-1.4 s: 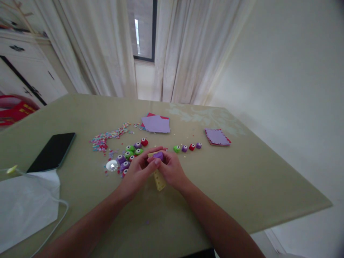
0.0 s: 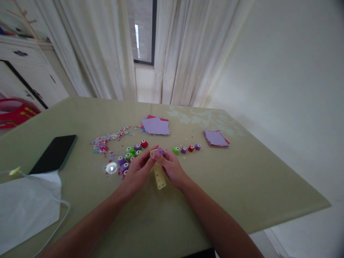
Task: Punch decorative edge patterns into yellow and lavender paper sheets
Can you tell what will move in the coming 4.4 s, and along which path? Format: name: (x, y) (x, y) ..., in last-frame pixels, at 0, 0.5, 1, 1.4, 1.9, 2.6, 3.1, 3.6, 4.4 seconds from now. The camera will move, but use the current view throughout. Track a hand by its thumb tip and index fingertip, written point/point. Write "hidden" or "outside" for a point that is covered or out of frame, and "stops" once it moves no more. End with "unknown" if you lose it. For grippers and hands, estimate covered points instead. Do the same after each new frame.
yellow paper sheet: (159, 171) (159, 173) (161, 175) (160, 178) (159, 174) (153, 163) (150, 170) (153, 159) (154, 155)
small purple craft punch: (159, 153) (159, 156) (161, 155) (161, 157) (160, 156) (162, 155) (163, 163) (162, 160) (166, 157)
right hand: (154, 154)/(151, 157) (152, 154)/(152, 161) (153, 154)/(152, 164) (151, 157)/(154, 169) (153, 157)/(153, 164) (154, 164)/(158, 155) (153, 170)/(157, 167) (155, 164)/(159, 165) (159, 159)/(160, 159)

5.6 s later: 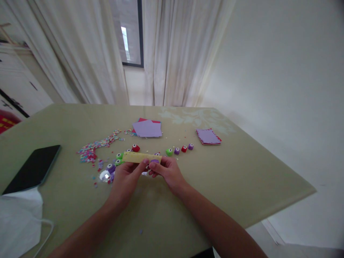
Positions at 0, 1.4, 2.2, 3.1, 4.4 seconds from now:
yellow paper sheet: (142, 158) (138, 163) (136, 159) stops
small purple craft punch: (154, 163) (151, 166) (149, 164) stops
left hand: (150, 159)/(150, 161) (155, 165)/(157, 167) (154, 162)/(155, 162) (156, 166)/(156, 164) (155, 167)/(154, 157)
right hand: (149, 164)/(148, 165) (146, 166)/(145, 171) (146, 167)/(142, 165) (143, 174)/(142, 171) (142, 175)/(141, 165)

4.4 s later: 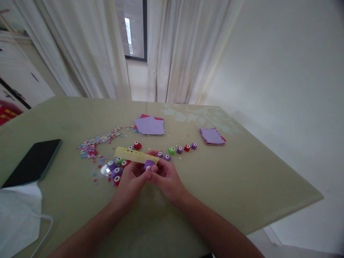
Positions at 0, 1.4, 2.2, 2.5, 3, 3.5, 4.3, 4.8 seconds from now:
yellow paper sheet: (137, 156) (140, 153) (147, 148) (145, 150) (141, 151) (140, 153) (143, 153) (144, 149)
left hand: (158, 168)/(157, 156) (148, 155)/(146, 157) (151, 160)/(151, 153) (150, 160)/(151, 147) (148, 161)/(146, 145) (149, 162)/(145, 145) (150, 163)/(148, 153) (148, 158)/(143, 155)
right hand: (143, 176)/(143, 165) (158, 156)/(154, 158) (157, 159)/(157, 158) (155, 161)/(153, 161) (154, 166)/(156, 156) (152, 167)/(155, 154) (153, 166)/(154, 156) (157, 161)/(157, 159)

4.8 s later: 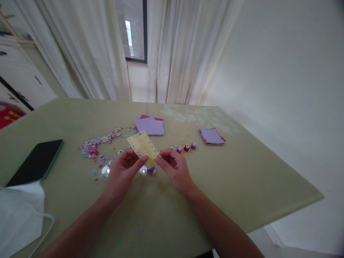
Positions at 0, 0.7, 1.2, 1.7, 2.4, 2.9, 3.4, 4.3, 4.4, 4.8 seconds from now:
yellow paper sheet: (144, 148) (150, 150) (142, 151) (142, 150) (137, 155) (137, 157) (147, 157) (153, 148) stops
left hand: (147, 157)/(143, 154) (151, 160)/(146, 160) (152, 160)/(149, 162) (151, 160)/(149, 161) (154, 161)/(150, 160) (154, 162)/(151, 161) (151, 164)/(150, 165) (141, 151)/(138, 150) (143, 153)/(141, 153) (141, 152)/(138, 151)
right hand: (156, 160)/(157, 159) (159, 158)/(163, 150) (146, 170)/(147, 157) (148, 170)/(145, 158) (153, 163)/(149, 160) (155, 161)/(150, 160) (150, 165)/(149, 162) (166, 151)/(168, 159) (164, 151)/(166, 159) (166, 148)/(168, 157)

